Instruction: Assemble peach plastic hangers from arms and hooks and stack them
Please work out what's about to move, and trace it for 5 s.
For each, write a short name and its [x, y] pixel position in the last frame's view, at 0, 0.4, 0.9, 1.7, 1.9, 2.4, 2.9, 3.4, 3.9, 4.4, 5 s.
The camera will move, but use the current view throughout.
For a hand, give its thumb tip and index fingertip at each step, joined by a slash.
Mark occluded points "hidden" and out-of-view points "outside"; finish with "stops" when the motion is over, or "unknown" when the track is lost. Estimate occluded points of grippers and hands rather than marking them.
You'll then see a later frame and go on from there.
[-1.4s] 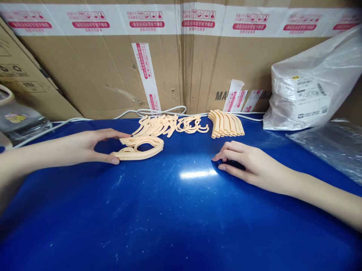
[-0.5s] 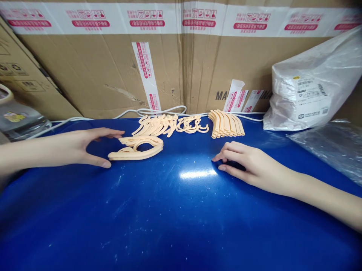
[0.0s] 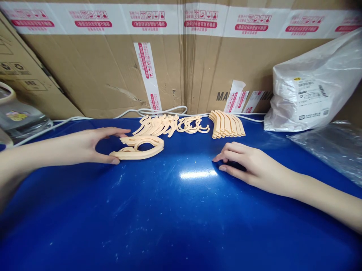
left hand: [122, 156]/[128, 132] [122, 155]/[129, 134] [121, 155]/[128, 135] [120, 156]/[127, 136] [120, 156]/[127, 136] [132, 159]/[135, 134] [133, 160]/[140, 146] [134, 160]/[142, 152] [136, 160]/[143, 151] [149, 158]/[150, 142] [148, 159]/[150, 139]

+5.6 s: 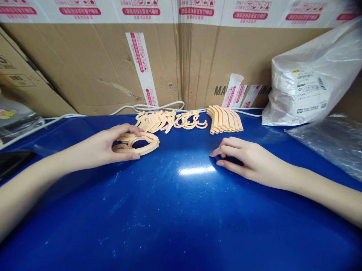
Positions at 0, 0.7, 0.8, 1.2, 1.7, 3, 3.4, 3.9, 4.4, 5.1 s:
peach curved hanger arm: hidden hidden hidden hidden hidden [242, 119] [246, 120] [226, 129] [210, 169] [211, 185]
peach curved hanger arm: hidden hidden hidden hidden hidden [238, 118] [250, 120] [226, 125] [209, 164] [209, 178]
left hand: [140, 154]/[143, 134] [114, 153]/[117, 133] [114, 153]/[118, 133] [116, 152]/[120, 132] [118, 147]/[120, 130] [203, 159]/[203, 150] [202, 160]/[202, 151] [197, 150]/[194, 126] [186, 171]/[189, 167] [187, 191]/[186, 179]
right hand: [220, 161]/[211, 159] [220, 162]/[211, 159] [220, 162]/[211, 159] [220, 163]/[212, 159] [221, 162]/[213, 159] [234, 110]/[242, 104] [236, 113]/[243, 103] [227, 127]/[219, 112] [211, 170]/[203, 161] [212, 192]/[213, 178]

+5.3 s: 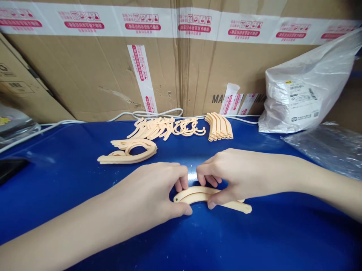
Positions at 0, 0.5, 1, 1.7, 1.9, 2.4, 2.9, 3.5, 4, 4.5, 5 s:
peach C-shaped hanger hook: [174, 128] [174, 128] [172, 129] [175, 142] [182, 165] [181, 170] [183, 169] [182, 170] [183, 171] [184, 171] [191, 177]
peach hanger clip piece: hidden hidden hidden hidden hidden [129, 130] [134, 130] [135, 130] [126, 128] [114, 125] [145, 108]
left hand: [187, 207]/[184, 194] [191, 186]/[181, 185] [171, 162]/[170, 161] [161, 162]/[169, 161] [156, 159]/[169, 162] [163, 155]/[172, 157] [134, 123]/[129, 130] [135, 131]/[131, 134] [125, 134]/[120, 137] [122, 130]/[111, 137] [140, 118]/[138, 127]
right hand: [212, 207]/[213, 192] [199, 182]/[206, 174] [177, 132]/[180, 131] [182, 147]/[183, 148] [191, 172]/[190, 174] [189, 182]/[190, 178] [192, 181]/[192, 178] [191, 183]/[193, 178] [193, 183]/[194, 179] [193, 183]/[194, 179] [199, 168]/[193, 167]

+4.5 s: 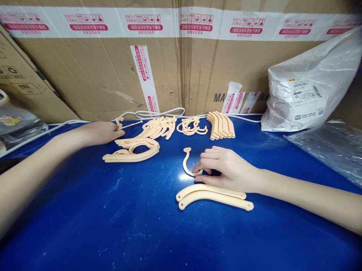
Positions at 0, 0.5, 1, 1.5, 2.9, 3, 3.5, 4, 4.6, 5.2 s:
peach C-shaped hanger hook: [186, 168] [191, 173] stops
peach hanger clip piece: [119, 124] [149, 108] [206, 156] [207, 158] [217, 158] [216, 158] [219, 157] [219, 155] stops
left hand: [126, 129]/[117, 136] [144, 117]/[142, 126] [193, 163]/[182, 174] [210, 174]/[184, 169] [198, 158]/[195, 163] [197, 158]/[197, 163] [199, 166]/[199, 158] [205, 176]/[204, 156] [207, 181]/[205, 156] [208, 183]/[205, 156]
right hand: [196, 179]/[196, 176] [201, 164]/[195, 164] [218, 147]/[214, 158] [220, 161]/[221, 149] [224, 158]/[220, 156] [224, 158]/[223, 156] [227, 155]/[226, 153] [225, 152]/[224, 151] stops

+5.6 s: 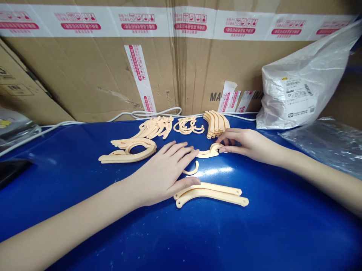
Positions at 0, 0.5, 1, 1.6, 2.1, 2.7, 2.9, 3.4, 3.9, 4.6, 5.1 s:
peach curved hanger arm: [212, 194] [212, 194] [212, 194] [212, 194] [212, 194] [214, 198] [218, 202] [180, 187] [166, 182] [173, 168] [172, 167]
peach C-shaped hanger hook: [186, 172] [186, 172] [190, 171] [203, 181] [200, 164] [223, 142] [222, 142] [221, 145] [221, 145] [222, 137] [220, 137]
peach hanger clip piece: [212, 152] [200, 156] stops
left hand: [201, 181]/[199, 153] [190, 162]/[193, 155] [183, 167]/[185, 169] [202, 202]/[203, 198] [195, 188]/[197, 187] [196, 209]/[193, 200] [195, 202]/[192, 202] [180, 153]/[188, 165] [188, 169]/[182, 178] [197, 168]/[192, 175] [195, 169]/[194, 169]
right hand: [220, 151]/[217, 146] [224, 144]/[221, 140] [220, 165]/[215, 162] [215, 169]/[199, 163] [218, 173]/[215, 174] [215, 159]/[214, 164] [215, 160]/[215, 166] [215, 160]/[215, 167] [215, 163]/[214, 169] [214, 148]/[216, 130] [213, 152]/[214, 132]

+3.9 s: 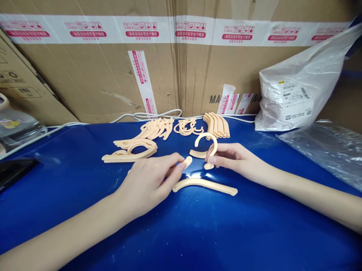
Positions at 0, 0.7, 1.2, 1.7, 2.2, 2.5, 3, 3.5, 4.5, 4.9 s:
peach curved hanger arm: [165, 178] [172, 165] stops
peach C-shaped hanger hook: [214, 145] [216, 137] [214, 138] [211, 140] [210, 142] [211, 142] [213, 142] stops
left hand: [185, 165]/[180, 174] [193, 164]/[189, 171] [191, 165]/[191, 166] [190, 165]/[190, 165] [190, 166]/[189, 165] [189, 166]/[189, 163] [188, 164]/[188, 163] [189, 166]/[186, 164] [189, 166]/[187, 166] [186, 165]/[185, 168]
right hand: [208, 160]/[208, 166] [208, 147]/[212, 131] [207, 150]/[209, 133] [204, 150]/[204, 137] [202, 153]/[206, 143] [204, 156]/[207, 143] [204, 156]/[208, 145] [204, 154]/[210, 142] [203, 155]/[211, 146] [203, 155]/[210, 136]

